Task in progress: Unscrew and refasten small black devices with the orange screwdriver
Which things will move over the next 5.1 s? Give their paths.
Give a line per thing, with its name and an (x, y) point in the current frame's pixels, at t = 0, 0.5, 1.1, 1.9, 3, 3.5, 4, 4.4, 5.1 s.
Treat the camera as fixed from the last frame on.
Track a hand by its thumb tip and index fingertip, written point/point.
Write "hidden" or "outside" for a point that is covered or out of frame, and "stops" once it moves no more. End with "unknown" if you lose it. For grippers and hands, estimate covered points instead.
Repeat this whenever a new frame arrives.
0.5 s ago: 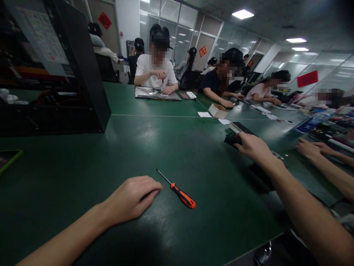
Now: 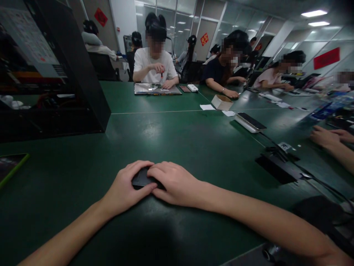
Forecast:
orange and black screwdriver: (180, 184) (181, 182) (177, 175) (179, 173) (175, 169) (170, 172) (184, 152) (186, 173) (181, 172)
small black box-shaped device: (148, 178) (150, 170) (152, 166) (158, 170) (153, 165) (147, 164) (142, 160) (141, 159) (138, 158)
left hand: (154, 183)/(154, 165) (150, 173)/(144, 152) (151, 171)/(138, 150) (156, 177)/(150, 159) (154, 170)/(134, 148) (161, 175)/(152, 160) (152, 173)/(142, 156) (151, 170)/(144, 157) (146, 167)/(138, 153)
right hand: (153, 192)/(148, 178) (179, 186)/(170, 172) (173, 178)/(166, 176) (166, 185)/(164, 173) (161, 177)/(159, 165) (159, 180)/(154, 165) (182, 160)/(178, 155) (187, 182)/(183, 182) (185, 177)/(182, 177)

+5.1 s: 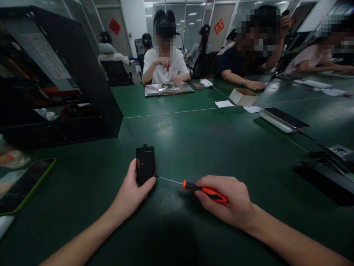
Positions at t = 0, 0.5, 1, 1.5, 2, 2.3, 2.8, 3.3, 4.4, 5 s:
right hand: (197, 193)/(194, 192) (194, 193)/(193, 188) (195, 193)/(194, 192) (197, 195)/(195, 187) (196, 201)/(191, 184) (203, 186)/(194, 179) (203, 192)/(191, 184) (199, 192)/(189, 183) (196, 193)/(191, 181) (197, 191)/(192, 181)

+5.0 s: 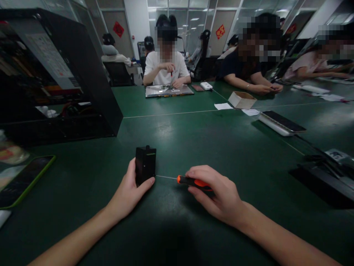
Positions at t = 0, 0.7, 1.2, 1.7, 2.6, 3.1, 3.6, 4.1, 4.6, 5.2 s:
orange and black screwdriver: (186, 181) (186, 186) (187, 180) (187, 185) (193, 189) (191, 187) (189, 189) (186, 190) (185, 180) (175, 133)
small black box-shaped device: (145, 166) (145, 166) (145, 165) (154, 179) (154, 184) (154, 184) (153, 181) (150, 180) (150, 175) (157, 150)
left hand: (153, 175)/(145, 156) (153, 175)/(146, 156) (153, 175)/(145, 155) (152, 181)/(155, 159) (153, 183)/(159, 162) (153, 183)/(159, 161) (152, 182)/(157, 160) (147, 178)/(151, 159) (148, 173)/(151, 155) (157, 146)/(155, 139)
right hand: (192, 189)/(187, 179) (193, 193)/(186, 182) (194, 187)/(193, 181) (195, 192)/(194, 191) (199, 193)/(199, 195) (198, 193)/(198, 190) (195, 206)/(193, 198) (189, 220)/(188, 200) (192, 197)/(189, 177) (171, 129)/(172, 126)

